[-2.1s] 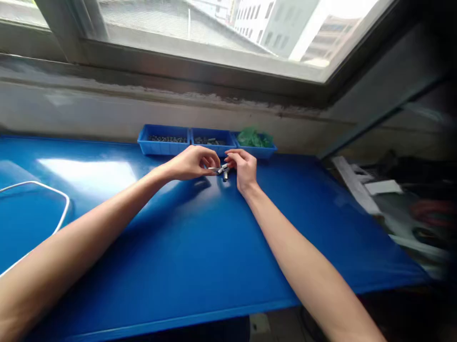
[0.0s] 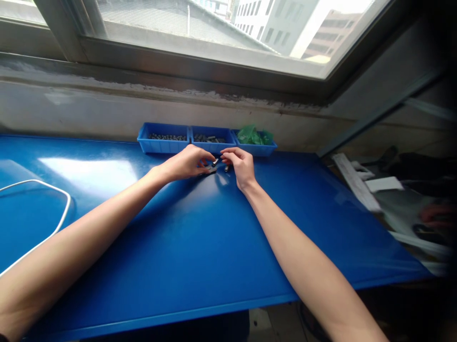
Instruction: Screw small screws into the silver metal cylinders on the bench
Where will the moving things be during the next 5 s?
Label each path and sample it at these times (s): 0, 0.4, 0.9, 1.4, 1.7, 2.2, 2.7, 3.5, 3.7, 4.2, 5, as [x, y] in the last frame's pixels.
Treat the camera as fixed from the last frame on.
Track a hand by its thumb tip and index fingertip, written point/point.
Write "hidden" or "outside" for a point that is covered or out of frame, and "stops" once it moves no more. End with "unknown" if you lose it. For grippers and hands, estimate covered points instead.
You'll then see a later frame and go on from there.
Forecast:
silver metal cylinder: [211, 168] [207, 166] [208, 156] [209, 146] [204, 139] hidden hidden hidden hidden hidden hidden
silver metal cylinder: hidden [213, 173] [213, 173] [213, 173] [213, 173] [213, 173] [215, 168] [217, 160] [218, 159] [217, 161] [213, 146]
left hand: [211, 171]/[217, 164] [209, 170]/[210, 166] [213, 151]/[210, 151] [209, 143]/[209, 141] [202, 136]/[200, 129] [202, 136]/[202, 132] [219, 179]/[225, 170] [219, 165]/[226, 160] [225, 163]/[227, 152] [222, 165]/[219, 162] [216, 149]/[214, 143]

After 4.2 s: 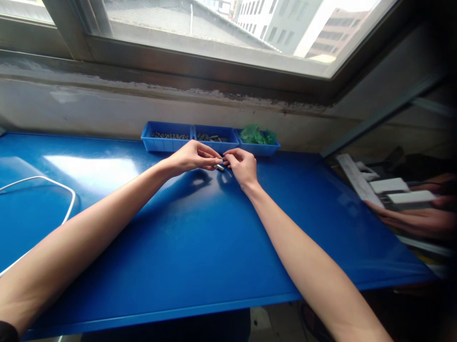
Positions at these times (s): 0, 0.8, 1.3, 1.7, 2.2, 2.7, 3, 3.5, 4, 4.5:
silver metal cylinder: [220, 160] [216, 145] hidden hidden hidden hidden hidden hidden hidden hidden
silver metal cylinder: [220, 167] [220, 167] [220, 167] [220, 163] [221, 158] [221, 161] [216, 155] [217, 155] [216, 138] hidden
left hand: [225, 164]/[223, 161] [219, 147]/[217, 142] [219, 153]/[220, 151] [217, 174]/[226, 173] [224, 159]/[227, 155] [227, 165]/[219, 166] [226, 153]/[215, 165] [224, 155]/[219, 153] [214, 144]/[215, 136] [216, 159]/[218, 156]

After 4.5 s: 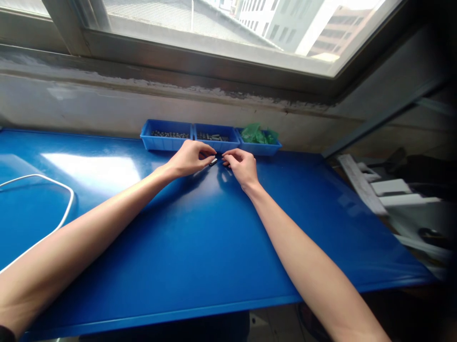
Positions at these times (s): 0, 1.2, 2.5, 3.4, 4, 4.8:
silver metal cylinder: [213, 161] [214, 156] [208, 153] hidden hidden hidden
left hand: [216, 158]/[218, 155] [221, 148]/[211, 160] [211, 152]/[206, 159] [206, 164]/[197, 170] stops
right hand: [227, 155]/[222, 155] [227, 154]/[222, 155] [227, 155]/[222, 155] [225, 160]/[239, 165] stops

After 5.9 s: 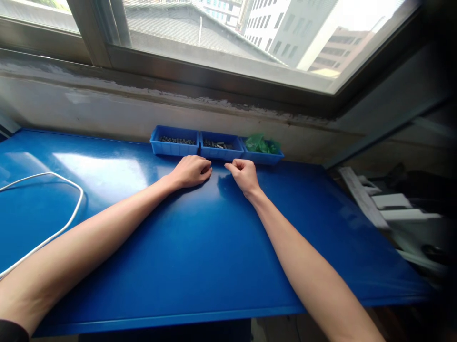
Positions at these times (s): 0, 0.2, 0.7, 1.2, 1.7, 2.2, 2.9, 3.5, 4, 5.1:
left hand: [210, 170]/[203, 176] [210, 170]/[203, 176] [211, 161]/[215, 157] [207, 159]/[218, 150] [210, 160]/[216, 157] [211, 164]/[211, 164] [223, 178]/[235, 165] [224, 181]/[233, 166] [227, 183]/[232, 166] [228, 184]/[231, 166]
right hand: [228, 164]/[239, 172] [227, 163]/[238, 173] [229, 162]/[232, 141] [229, 161]/[229, 157] [229, 164]/[229, 162] [241, 151]/[248, 143] [233, 157]/[240, 152] [235, 157]/[242, 154] [236, 158]/[243, 154] [235, 161]/[243, 155]

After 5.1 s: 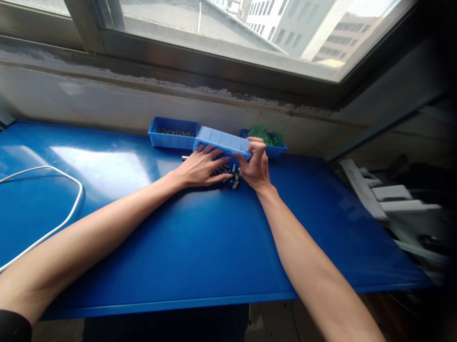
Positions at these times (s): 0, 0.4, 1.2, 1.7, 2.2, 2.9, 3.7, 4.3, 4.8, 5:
blue plastic bin for cylinders: [223, 145] [224, 146] [225, 145] [225, 141] [224, 136] stops
blue plastic bin for screws: [174, 134] [174, 134] [174, 134] [174, 134] [174, 134] [174, 134] [175, 134] [171, 138] [179, 142] [188, 144]
left hand: [228, 177]/[231, 159] [229, 176]/[227, 163] [229, 169]/[223, 170] [219, 162]/[214, 168] [206, 158]/[204, 153] [235, 171]/[233, 160] [179, 148]/[186, 155] [188, 148]/[193, 138] [198, 159]/[191, 152] [206, 167]/[198, 155]
right hand: [235, 153]/[244, 147] [237, 153]/[246, 148] [242, 135]/[243, 136] [239, 130]/[241, 130] [233, 150]/[228, 146] [244, 152]/[234, 156] [188, 143]/[186, 141] [196, 156]/[194, 154] [204, 191]/[206, 160] [211, 176]/[209, 166]

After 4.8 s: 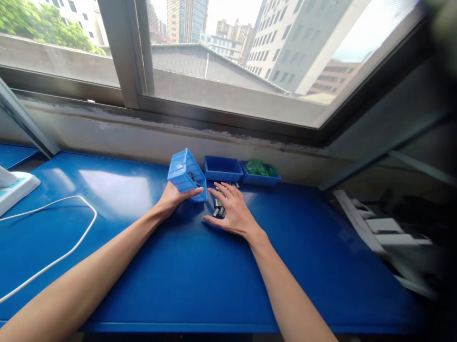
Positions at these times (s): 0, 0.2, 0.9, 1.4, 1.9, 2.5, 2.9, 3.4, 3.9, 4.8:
blue plastic bin for screws: [188, 175] [195, 177] [225, 179] [219, 178] [183, 169] [177, 162] stops
left hand: [202, 189]/[197, 181] [209, 195]/[202, 184] [225, 198]/[212, 160] [221, 193]/[207, 159] [186, 167]/[189, 161] [186, 176]/[190, 177] [189, 177]/[187, 167] [189, 175]/[183, 162] [234, 187]/[239, 185] [224, 157]/[225, 160]
right hand: [206, 216]/[209, 188] [212, 202]/[211, 192] [229, 188]/[220, 191] [229, 187]/[221, 188] [225, 189]/[220, 183] [195, 170]/[193, 170] [212, 172]/[213, 167] [208, 173]/[203, 167] [261, 185]/[265, 181] [272, 185]/[294, 160]

